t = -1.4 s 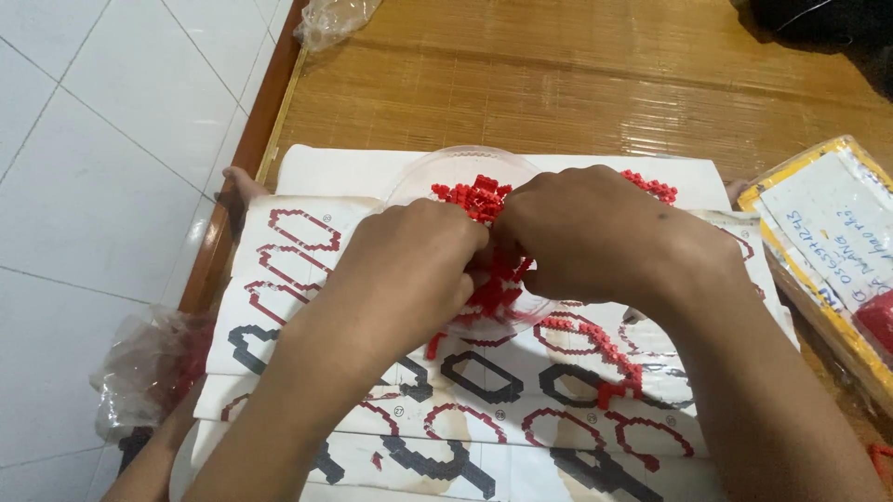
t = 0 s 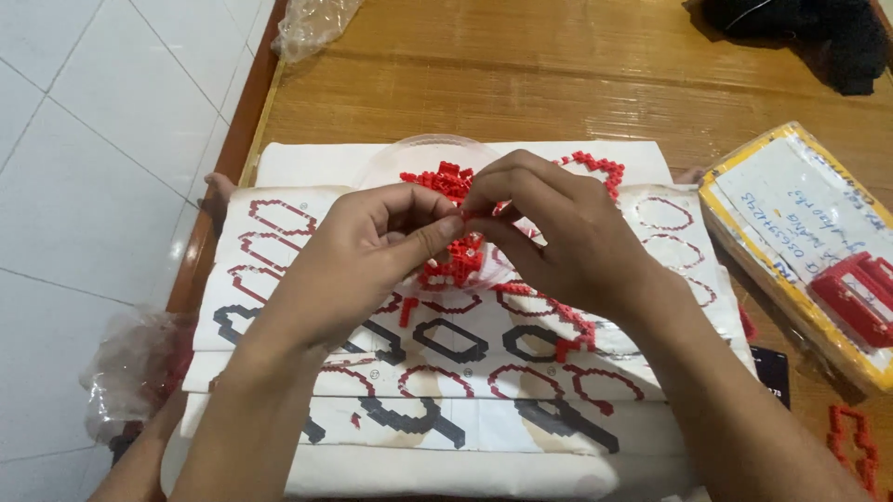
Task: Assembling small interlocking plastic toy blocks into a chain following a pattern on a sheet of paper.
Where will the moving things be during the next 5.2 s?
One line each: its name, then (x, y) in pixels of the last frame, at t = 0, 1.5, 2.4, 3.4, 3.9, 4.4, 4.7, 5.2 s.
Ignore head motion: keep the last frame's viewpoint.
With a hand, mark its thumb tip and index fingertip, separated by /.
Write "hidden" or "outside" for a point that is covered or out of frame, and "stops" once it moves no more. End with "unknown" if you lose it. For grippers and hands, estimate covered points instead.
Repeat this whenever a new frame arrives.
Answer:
red and white block chain: (558, 308) (489, 475) (544, 435) (537, 387) (538, 378) stops
small red toy block: (462, 215) hidden hidden (519, 329) stops
left hand: (464, 225)/(471, 222) (499, 350)/(529, 327) (502, 338)/(489, 351) (504, 337)/(488, 355) (505, 335)/(492, 340) (504, 335)/(501, 324) stops
right hand: (467, 218)/(473, 208) (608, 335)/(610, 324) (565, 345)/(563, 338) (549, 338)/(536, 328) (544, 320)/(531, 319) (538, 316)/(527, 311) stops

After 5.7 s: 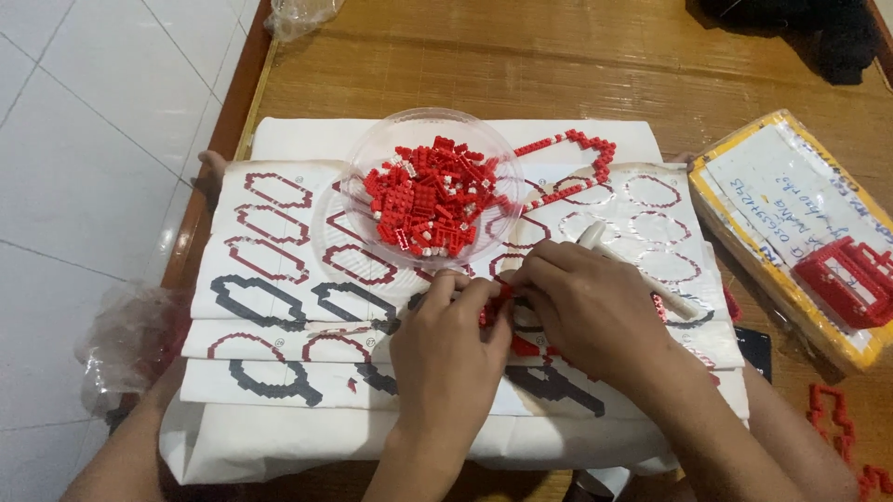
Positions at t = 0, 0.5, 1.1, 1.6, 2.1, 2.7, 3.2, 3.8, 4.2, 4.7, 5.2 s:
red and white block chain: (523, 346) (534, 349) (541, 352) (538, 358) (537, 361) (538, 362) (525, 406) (453, 268) stops
small white plastic mallet: (636, 272) (636, 272) (612, 249) (560, 287) (543, 282) (544, 281) (585, 238) (576, 242) hidden hidden hidden
left hand: (507, 307)/(491, 302) (501, 320)/(496, 304) (510, 302)/(498, 304) (509, 303)/(502, 303) (506, 308)/(501, 305) (512, 308)/(500, 302) (526, 306)/(538, 307) (529, 312)/(538, 315) (519, 353)/(541, 316) (496, 341)/(532, 316) (505, 339)/(525, 324)
right hand: (532, 290)/(520, 287) (535, 299)/(513, 287) (584, 266)/(610, 218) (574, 296)/(564, 286) (563, 293)/(555, 290) (568, 292)/(554, 290) (591, 256)/(596, 247) (589, 251)/(590, 244) (487, 209)/(477, 198) (444, 204)/(435, 216) (460, 205)/(431, 178)

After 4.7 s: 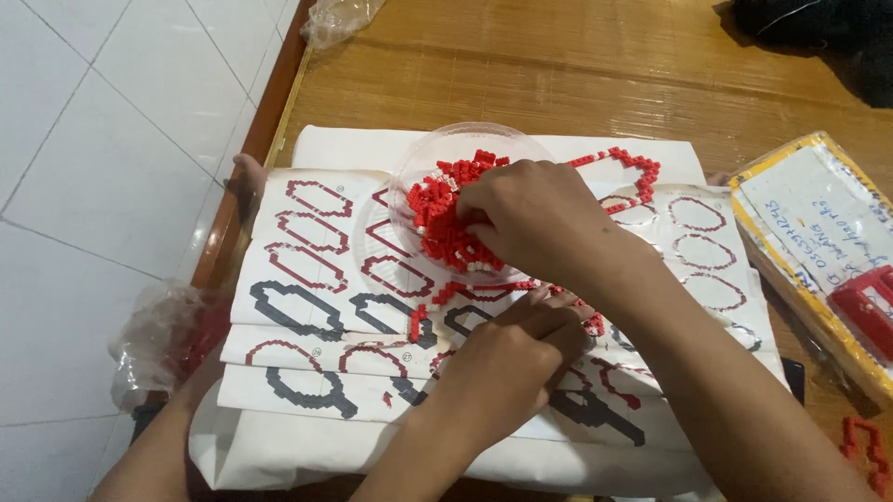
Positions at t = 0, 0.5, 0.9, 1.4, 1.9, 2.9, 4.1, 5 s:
red and white block chain: (495, 287) (501, 287) (504, 284) (526, 287) (528, 282) (549, 282) (531, 302) (474, 296)
small red toy block: hidden hidden (612, 304) (565, 323) (521, 341) (559, 348) (511, 363) (437, 349)
left hand: (538, 363)/(576, 338) (546, 361)/(568, 347) (545, 353)/(575, 341) (587, 375)/(583, 360) (512, 348)/(522, 339) (550, 355)/(553, 341) (514, 382)/(509, 349) (435, 363)/(433, 332)
right hand: (489, 220)/(478, 231) (511, 224)/(483, 195) (609, 320)/(598, 304) (590, 370)/(594, 366) (581, 350)/(572, 327) (574, 350)/(571, 327) (531, 372)/(529, 361) (455, 355)/(453, 343)

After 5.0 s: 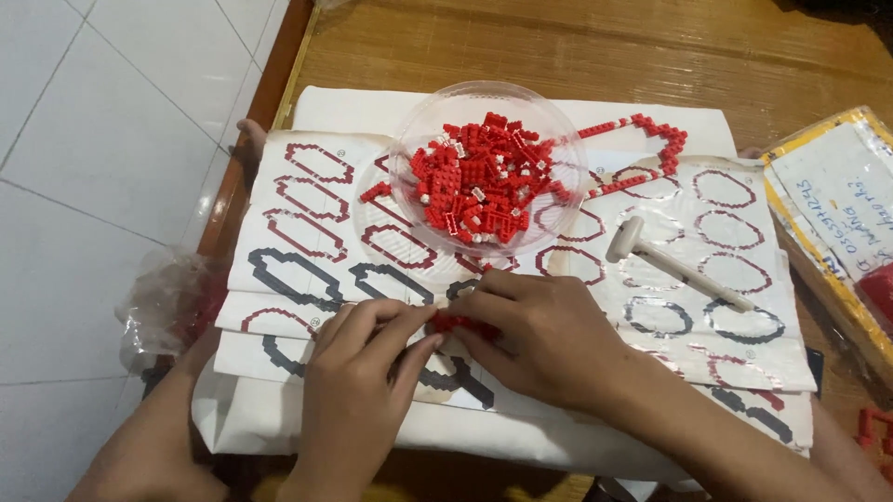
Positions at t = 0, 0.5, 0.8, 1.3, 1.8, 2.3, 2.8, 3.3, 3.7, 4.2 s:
red and white block chain: (477, 268) (480, 265) (482, 265) (485, 265) (483, 267) (482, 264) (449, 260) (501, 291) (550, 263) (536, 261)
small red toy block: (437, 322) (430, 316) (433, 315) (433, 314) (431, 316) (432, 315) (424, 338) (499, 350) (575, 321) hidden
left hand: (434, 337)/(433, 304) (428, 328)/(424, 305) (430, 326)/(429, 302) (432, 328)/(428, 303) (432, 330)/(429, 309) (436, 327)/(433, 324) (434, 350)/(422, 351) (504, 348)/(496, 347) (585, 334)/(565, 317) (527, 325)/(563, 285)
right hand: (455, 329)/(454, 316) (451, 327)/(445, 313) (450, 325)/(444, 310) (453, 324)/(446, 310) (458, 324)/(447, 312) (452, 327)/(447, 318) (488, 329)/(458, 332) (542, 327)/(530, 328) (598, 346)/(585, 318) (613, 295)/(606, 282)

